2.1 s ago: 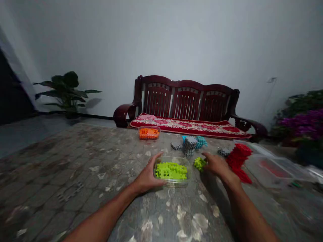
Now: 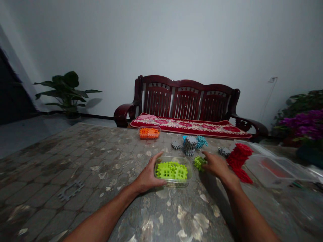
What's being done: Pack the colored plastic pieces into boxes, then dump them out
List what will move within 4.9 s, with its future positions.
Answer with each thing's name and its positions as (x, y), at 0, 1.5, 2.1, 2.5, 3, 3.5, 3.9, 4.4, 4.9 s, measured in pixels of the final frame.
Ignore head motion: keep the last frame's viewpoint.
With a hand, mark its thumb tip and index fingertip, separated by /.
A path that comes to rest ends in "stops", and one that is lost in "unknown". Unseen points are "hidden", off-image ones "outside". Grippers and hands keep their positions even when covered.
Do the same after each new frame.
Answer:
solid lime green piece: hidden (199, 163) (179, 161) (175, 167) hidden hidden hidden hidden hidden
lime green frame piece: hidden hidden hidden (201, 164) (199, 163) (198, 159) (183, 165) hidden hidden
lime green frame piece: hidden hidden hidden hidden hidden (200, 167) (199, 166) (199, 164) (194, 158)
right hand: (205, 165)/(201, 154) (205, 169)/(201, 156) (184, 170)/(178, 154) (178, 168)/(171, 157) (203, 169)/(201, 156) (201, 165)/(197, 154) (190, 169)/(184, 155) (202, 172)/(199, 158) (198, 164)/(194, 150)

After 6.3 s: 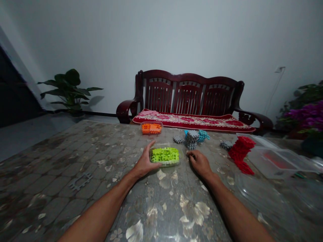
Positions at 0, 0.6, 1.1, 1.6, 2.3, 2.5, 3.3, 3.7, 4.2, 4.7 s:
clear box of lime green pieces: (165, 155) (153, 145) (164, 130) (172, 124) (177, 128) stops
left hand: (160, 163)/(154, 141) (152, 150)/(141, 136) (164, 135)/(155, 122) (174, 127)/(165, 116) (177, 131)/(171, 121) (175, 131)/(171, 122) (170, 137)/(169, 127) (163, 148)/(163, 139) (166, 161)/(168, 155) (167, 160)/(169, 155)
right hand: (191, 157)/(186, 154) (189, 158)/(184, 158) (189, 159)/(184, 158) (189, 159)/(183, 158) (190, 159)/(183, 158) (189, 158)/(183, 158) (189, 158)/(184, 157) (189, 158)/(183, 156) (188, 157)/(183, 156) (210, 172)/(203, 167)

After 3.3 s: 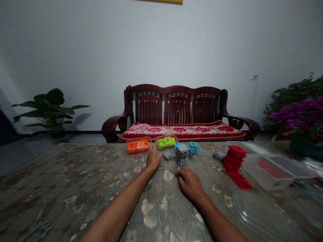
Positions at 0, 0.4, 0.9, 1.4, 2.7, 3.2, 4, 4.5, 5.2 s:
clear shallow plastic box: (306, 207) (306, 207) (306, 207) (306, 207) (209, 198) (165, 192) (167, 190) stops
clear plastic lid: (306, 204) (306, 204) (306, 204) (306, 204) (210, 195) (166, 189) (168, 187) stops
left hand: (160, 153)/(158, 143) (152, 169)/(152, 158) (156, 185)/(158, 176) (157, 184)/(159, 176) (157, 186)/(161, 178) (149, 174)/(154, 168) (148, 174)/(153, 166) (145, 173)/(152, 166) (148, 175)/(153, 168)
right hand: (182, 178)/(175, 177) (181, 178)/(175, 176) (180, 177)/(175, 175) (205, 194)/(196, 187) (221, 222)/(212, 213) (173, 228)/(166, 226) (178, 217)/(173, 217) (179, 217)/(172, 213) (179, 218)/(171, 214)

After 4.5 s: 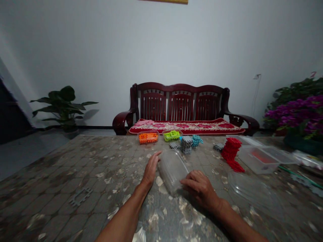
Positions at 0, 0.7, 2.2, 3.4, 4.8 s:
clear shallow plastic box: (173, 172) (173, 171) (171, 175) (164, 170) (161, 165)
clear plastic lid: (174, 169) (174, 168) (175, 169) (289, 210) hidden
left hand: (157, 157)/(162, 152) (160, 158)/(162, 154) (164, 162)/(158, 166) (152, 159)/(154, 156) (140, 153)/(140, 151)
right hand: (186, 186)/(180, 183) (186, 186)/(180, 184) (179, 186)/(180, 174) (268, 176)/(267, 175) (194, 149)/(204, 143)

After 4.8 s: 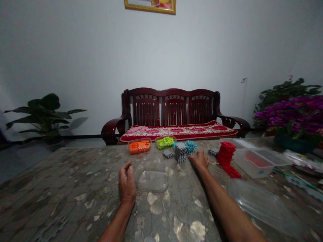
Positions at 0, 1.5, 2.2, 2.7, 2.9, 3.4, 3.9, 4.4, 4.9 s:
stack of teal pieces: (191, 147) (192, 147) (195, 158) (190, 173) (187, 177) stops
teal triangular piece: hidden hidden hidden (192, 151) (192, 151) (192, 151) (193, 159) (196, 171) (200, 191)
flat teal piece: hidden hidden (190, 144) (190, 144) (190, 144) (190, 144) (192, 153) (194, 164) (197, 175)
left hand: (130, 167)/(130, 163) (133, 167)/(134, 164) (136, 167)/(139, 164) (140, 169)/(142, 170) (138, 170)/(140, 172) (133, 169)/(138, 168) (137, 166)/(139, 163) (139, 175)/(145, 166) (137, 175)/(142, 170)
right hand: (189, 156)/(199, 148) (191, 153)/(199, 146) (195, 164)/(200, 155) (192, 181)/(195, 165) (192, 188)/(192, 167) (193, 149)/(193, 143) unknown

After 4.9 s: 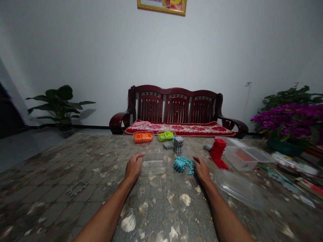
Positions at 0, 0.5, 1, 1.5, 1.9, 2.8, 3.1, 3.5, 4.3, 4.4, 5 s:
teal triangular piece: hidden hidden (191, 166) (192, 166) (166, 158) (152, 166) stops
teal triangular piece: (191, 171) (191, 171) (191, 171) (191, 171) (191, 171) (195, 173) (196, 174) (182, 156) (163, 167) stops
left hand: (141, 159)/(145, 155) (149, 166)/(148, 155) (150, 174)/(150, 158) (152, 175)/(151, 155) (153, 175)/(149, 152) stops
right hand: (196, 162)/(191, 158) (194, 160)/(191, 158) (187, 163)/(188, 161) (189, 163)/(188, 163) (172, 162)/(172, 162) unknown

